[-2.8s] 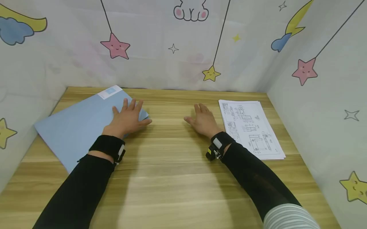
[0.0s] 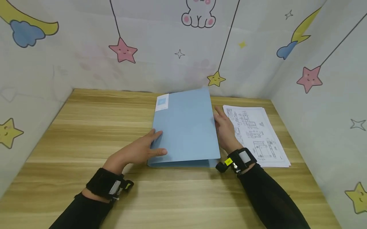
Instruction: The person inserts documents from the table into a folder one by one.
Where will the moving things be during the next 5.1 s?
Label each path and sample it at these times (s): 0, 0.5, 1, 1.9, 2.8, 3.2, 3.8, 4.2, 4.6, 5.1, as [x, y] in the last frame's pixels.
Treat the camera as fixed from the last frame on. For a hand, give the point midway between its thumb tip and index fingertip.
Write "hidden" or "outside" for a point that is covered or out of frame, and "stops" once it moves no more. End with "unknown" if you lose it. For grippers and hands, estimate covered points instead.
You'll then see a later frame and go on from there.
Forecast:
light blue folder: [185, 130] [190, 129] [170, 133] [163, 136] [167, 137] [163, 137] [160, 141] stops
left hand: [162, 140] [167, 130] unknown

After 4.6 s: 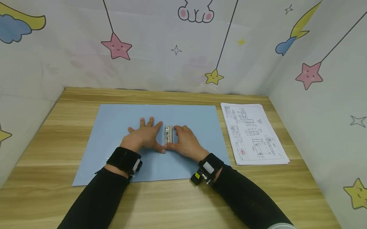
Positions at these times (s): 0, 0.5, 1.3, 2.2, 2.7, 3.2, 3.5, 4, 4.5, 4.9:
light blue folder: [157, 141] [157, 141] [157, 141] [157, 142] [154, 142] [153, 143] [152, 143] [149, 143] stops
right hand: [167, 136] [166, 136] [166, 134] [171, 136] [176, 144] [175, 144] [174, 143] [200, 136] [234, 142] [227, 138]

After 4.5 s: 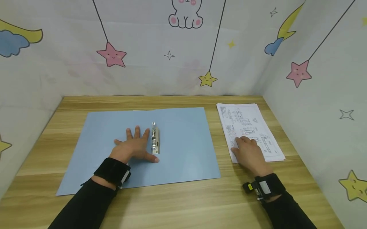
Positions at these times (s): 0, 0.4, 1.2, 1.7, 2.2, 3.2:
technical drawing sheet with red stamp: [249, 131] [244, 126] [242, 127] [242, 127] [238, 127] [213, 121]
stack of white papers: [250, 132] [245, 127] [243, 129] stops
right hand: [230, 142] [223, 138] [249, 141] [250, 141] [253, 137] [236, 130]

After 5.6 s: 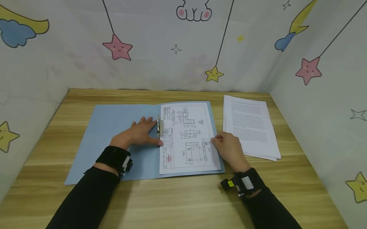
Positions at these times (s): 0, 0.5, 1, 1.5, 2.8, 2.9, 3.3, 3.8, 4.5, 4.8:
printed text sheet: [250, 126] [250, 126] [250, 126] [250, 126] [250, 126] [250, 126] [250, 125] [250, 123] [256, 113] [245, 112]
right hand: [210, 139] [208, 140] [207, 141] [211, 139] [261, 140] [261, 141] [262, 137] [263, 138] [274, 126] [261, 127]

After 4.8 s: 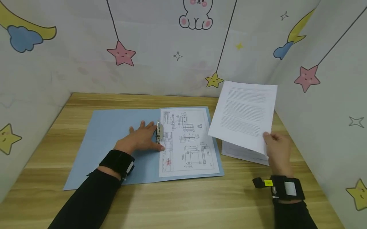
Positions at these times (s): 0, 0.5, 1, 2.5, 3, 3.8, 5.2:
printed text sheet: [245, 116] [197, 132] [191, 137] [186, 139] [185, 140] stops
right hand: [261, 132] [219, 143] [213, 147] [210, 145] [209, 146] [209, 147] [235, 144]

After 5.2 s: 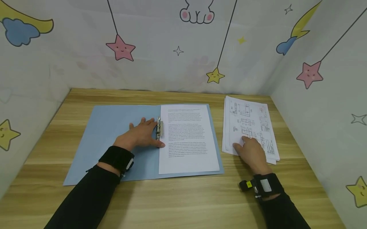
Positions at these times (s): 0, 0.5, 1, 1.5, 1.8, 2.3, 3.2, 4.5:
technical drawing sheet: [250, 127] [250, 127] [248, 128] [248, 128] [248, 128] [252, 120] [204, 130] [188, 137]
right hand: [235, 141] [254, 141] [261, 144] [264, 142] [269, 145] [270, 136] [224, 144] [210, 148]

